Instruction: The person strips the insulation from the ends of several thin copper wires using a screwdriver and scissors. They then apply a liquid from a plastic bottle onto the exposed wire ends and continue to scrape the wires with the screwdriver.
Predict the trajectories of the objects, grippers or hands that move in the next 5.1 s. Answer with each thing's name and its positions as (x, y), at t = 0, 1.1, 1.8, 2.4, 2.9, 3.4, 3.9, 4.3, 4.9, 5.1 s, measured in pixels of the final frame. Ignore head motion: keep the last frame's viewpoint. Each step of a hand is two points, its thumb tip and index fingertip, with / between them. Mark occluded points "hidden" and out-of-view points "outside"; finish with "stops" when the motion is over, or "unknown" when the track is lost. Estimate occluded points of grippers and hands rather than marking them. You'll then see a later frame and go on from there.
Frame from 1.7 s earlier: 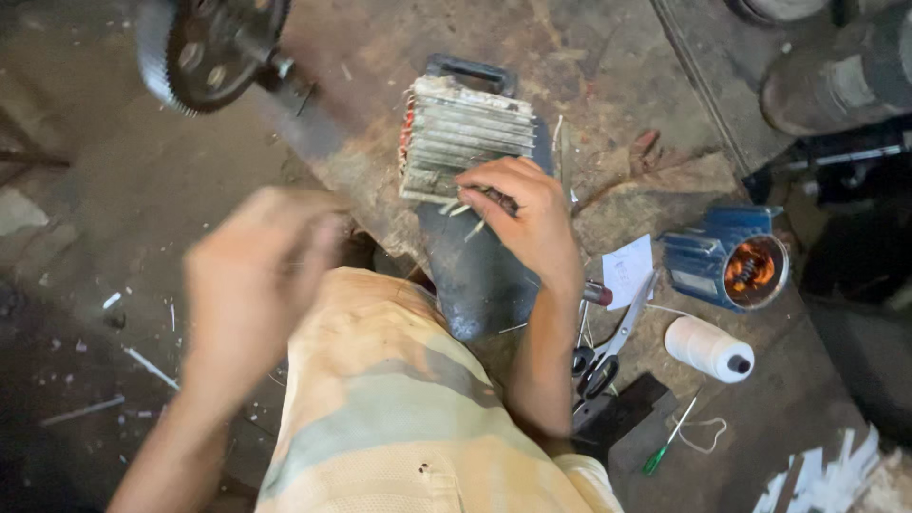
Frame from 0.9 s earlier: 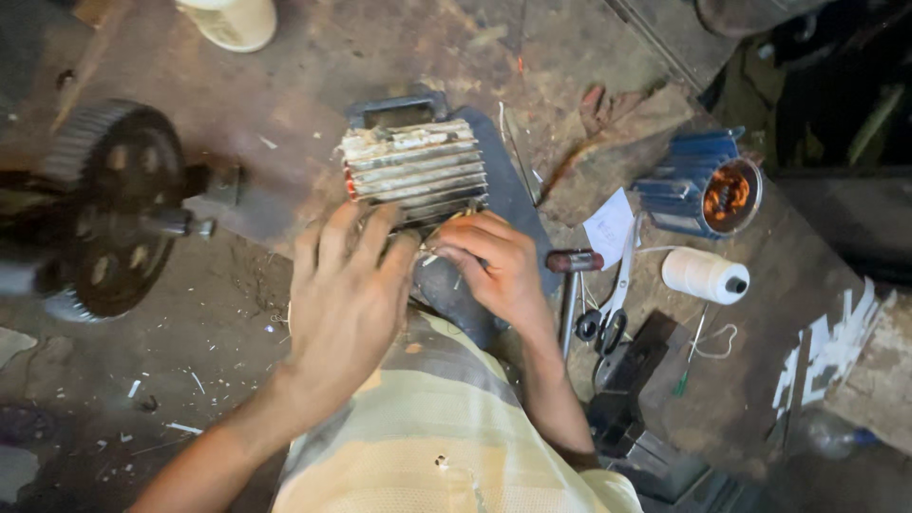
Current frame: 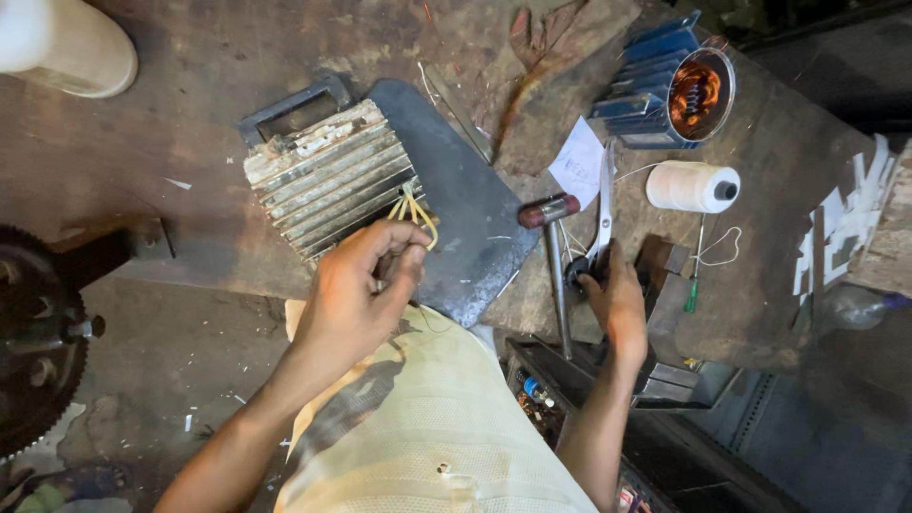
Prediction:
black-handled scissors: (600, 239) (438, 228) (454, 222) (440, 208) (395, 158) (369, 231) (495, 192) (542, 246) (484, 232) (483, 227)
yellow-sleeved copper wires: (413, 217) (388, 219) (400, 220) (383, 215) (398, 229) (373, 259) (433, 237) (471, 198) (439, 191) (437, 191)
left hand: (422, 252)/(425, 239) (376, 225)/(393, 220) (376, 244)/(394, 227) (356, 277)/(350, 243) (336, 279)/(366, 217) (339, 227)/(340, 217) (427, 215)/(433, 222) (458, 206)/(473, 206) (462, 217)/(471, 211) (460, 221)/(471, 215)
right hand: (581, 275)/(614, 239) (447, 274)/(453, 186) (504, 235)/(472, 179) (408, 242)/(423, 180) (392, 229)/(397, 154) (397, 222)/(422, 177) (443, 226)/(492, 178) (471, 273)/(546, 213) (437, 300)/(508, 234) (434, 299)/(502, 231)

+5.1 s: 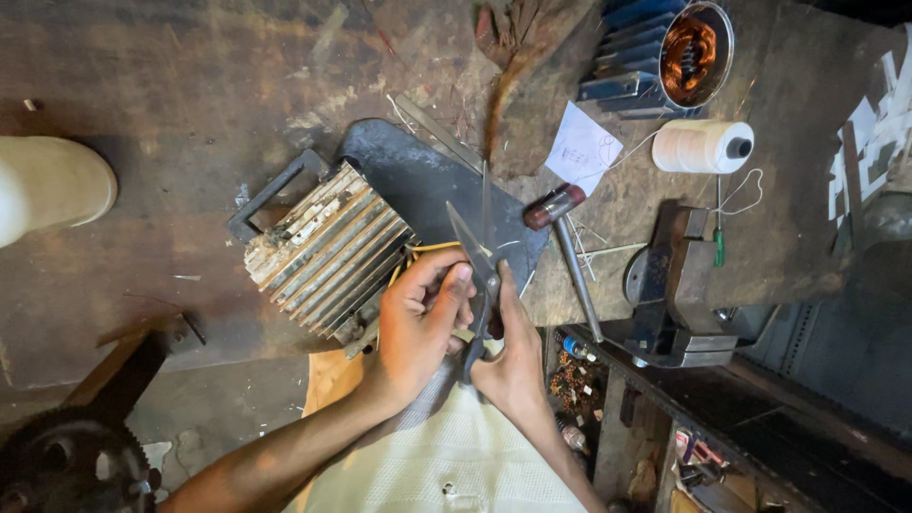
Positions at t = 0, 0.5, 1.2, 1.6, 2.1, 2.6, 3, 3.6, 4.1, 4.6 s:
black-handled scissors: (487, 275) (584, 213) (515, 189) (498, 200) (498, 200) (498, 200) (498, 200) (498, 200) (498, 200) (512, 200)
yellow-sleeved copper wires: (435, 248) (465, 256) (450, 321) (440, 368) (461, 268) (464, 276) (444, 284) (443, 283) (445, 263) (455, 244)
left hand: (464, 275)/(473, 262) (454, 272)/(458, 250) (472, 287)/(487, 256) (505, 286)/(531, 240) (479, 274)/(469, 267) (467, 286)/(461, 256) (452, 286)/(447, 272) (447, 286)/(441, 270) (428, 278)/(435, 258) (456, 253)/(454, 235)
right hand: (456, 342)/(508, 264) (492, 271)/(550, 214) (518, 268)/(546, 188) (491, 243)/(487, 237) (651, 203)/(651, 206) (514, 263)/(516, 250) (498, 279)/(501, 244) (490, 278)/(489, 269) (526, 265)/(517, 242) (511, 265)/(543, 216)

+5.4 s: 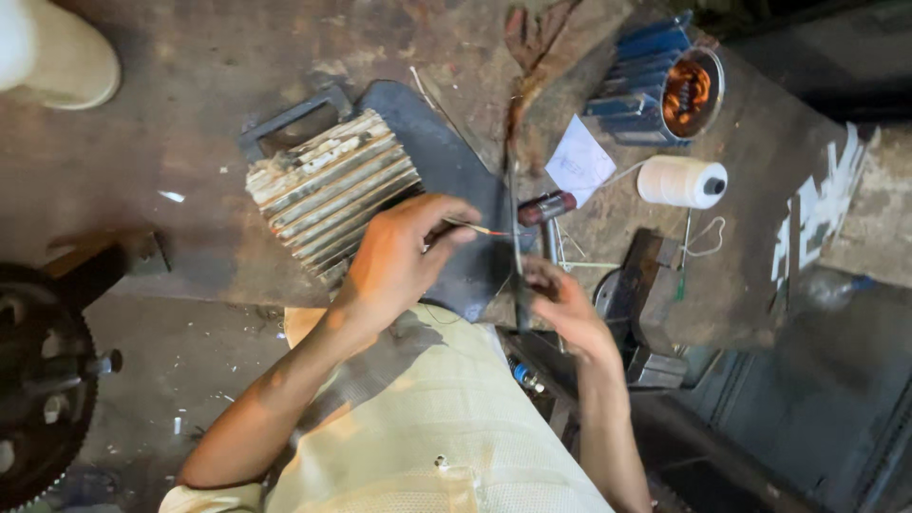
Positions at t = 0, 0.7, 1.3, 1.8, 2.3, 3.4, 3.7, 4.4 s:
black-handled scissors: (516, 235) (525, 188) (507, 260) (504, 255) (501, 253) (513, 137) (544, 164) (484, 206)
yellow-sleeved copper wires: (473, 228) (466, 235) (460, 230) (456, 228) (462, 227) (471, 219) (443, 212) (445, 204)
left hand: (470, 234)/(471, 215) (474, 243)/(471, 230) (462, 254)/(476, 224) (450, 249)/(465, 223) (464, 239)/(471, 218) (473, 229)/(468, 217) (453, 209)/(451, 191) (454, 206)/(453, 199)
right hand: (515, 299)/(518, 254) (469, 257)/(494, 219) (495, 331)/(527, 227) (537, 312)/(530, 220) (527, 311)/(531, 212) (475, 181)/(511, 120) (477, 219)/(544, 135) (475, 247)/(511, 159)

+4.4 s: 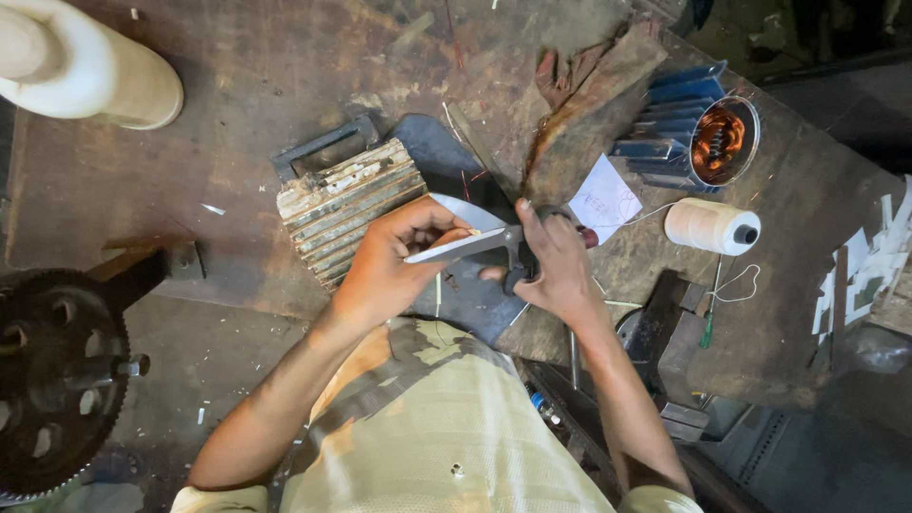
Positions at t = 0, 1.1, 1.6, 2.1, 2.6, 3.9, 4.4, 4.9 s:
black-handled scissors: (499, 239) (568, 187) (566, 197) (566, 197) (566, 197) (547, 144) (571, 176) (571, 176)
yellow-sleeved copper wires: (456, 239) (426, 286) (424, 281) stops
left hand: (464, 242)/(464, 235) (481, 350)/(504, 317) (347, 356)/(333, 337) (412, 328)/(403, 303) (427, 505)/(429, 477) (525, 370)/(523, 337) (602, 312)/(586, 240) (423, 395)/(430, 364)
right hand: (485, 280)/(524, 200) (554, 261)/(563, 230) (477, 302)/(486, 272) (541, 317)/(540, 307) (457, 350)/(454, 356) (558, 197)/(571, 164) (579, 348)/(601, 297) (611, 229)/(613, 209)

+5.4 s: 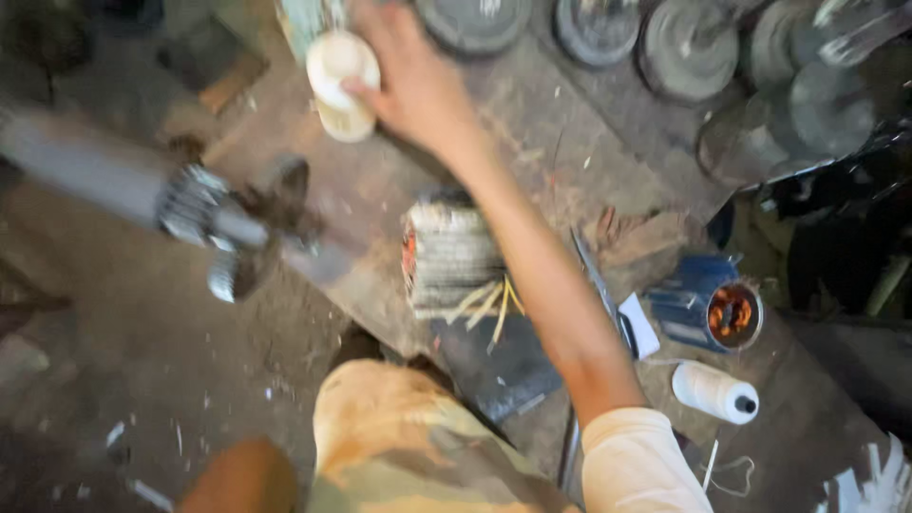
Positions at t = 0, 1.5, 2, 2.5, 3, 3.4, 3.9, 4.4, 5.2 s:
white plastic bottle: (343, 88) (645, 461) (657, 406) (668, 399) (664, 400) (664, 400) (664, 400) (684, 416) (602, 306)
white bottle cap: (339, 60) (757, 472) (765, 438) (821, 477) (694, 504) (698, 503) (698, 503) (698, 503) hidden
green-handled screwdriver: (708, 470) (708, 470) hidden hidden hidden (698, 504) outside outside (723, 390)
left hand: (411, 393)/(422, 366) (652, 499)/(704, 437) (666, 446)/(703, 389) (667, 426)/(721, 378) (560, 339)/(587, 323) (539, 326)/(562, 314) (713, 512)/(748, 498) (687, 450)/(731, 396) (618, 351)/(632, 291)
right hand: (349, 84)/(361, 5) (732, 509)/(742, 473) (731, 460)/(725, 435) (776, 493)/(804, 461) (666, 510)/outside outside/(706, 512) outside outside (748, 413)/(758, 396)

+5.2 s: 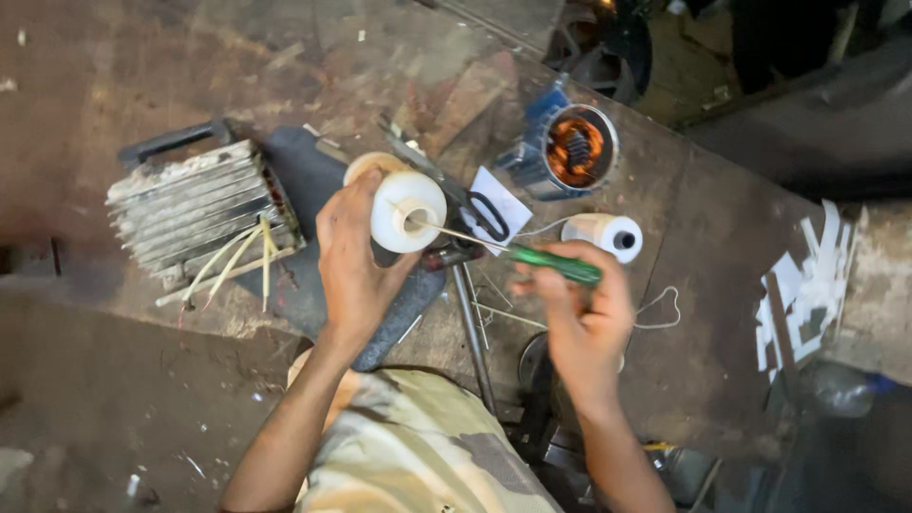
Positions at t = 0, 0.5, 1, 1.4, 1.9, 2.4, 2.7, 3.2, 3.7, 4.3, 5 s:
white plastic bottle: (398, 204) (381, 197) (370, 201) stops
green-handled screwdriver: (513, 252) (495, 196) (494, 188) (506, 195) (505, 223) (459, 258) (455, 252) (466, 284) (453, 268) (469, 288) (444, 265)
yellow-sleeved copper wires: (242, 262) (242, 262) (278, 266) (311, 268) (311, 266) (320, 267) stops
left hand: (420, 250)/(372, 176) (384, 242)/(307, 178) (228, 263)/(240, 236) (269, 262)/(276, 244) (268, 257)/(269, 239) (262, 266)/(269, 248) (264, 267)/(283, 247) (272, 267)/(279, 249) stops
right hand: (542, 269)/(553, 244) (520, 195)/(530, 178) (526, 180)/(529, 169) (536, 186)/(535, 179) (537, 212)/(530, 205) (483, 240)/(481, 232) (480, 236)/(478, 227) (495, 267)/(491, 259) (478, 252)/(475, 244) (496, 274)/(495, 265) (470, 249)/(469, 239)

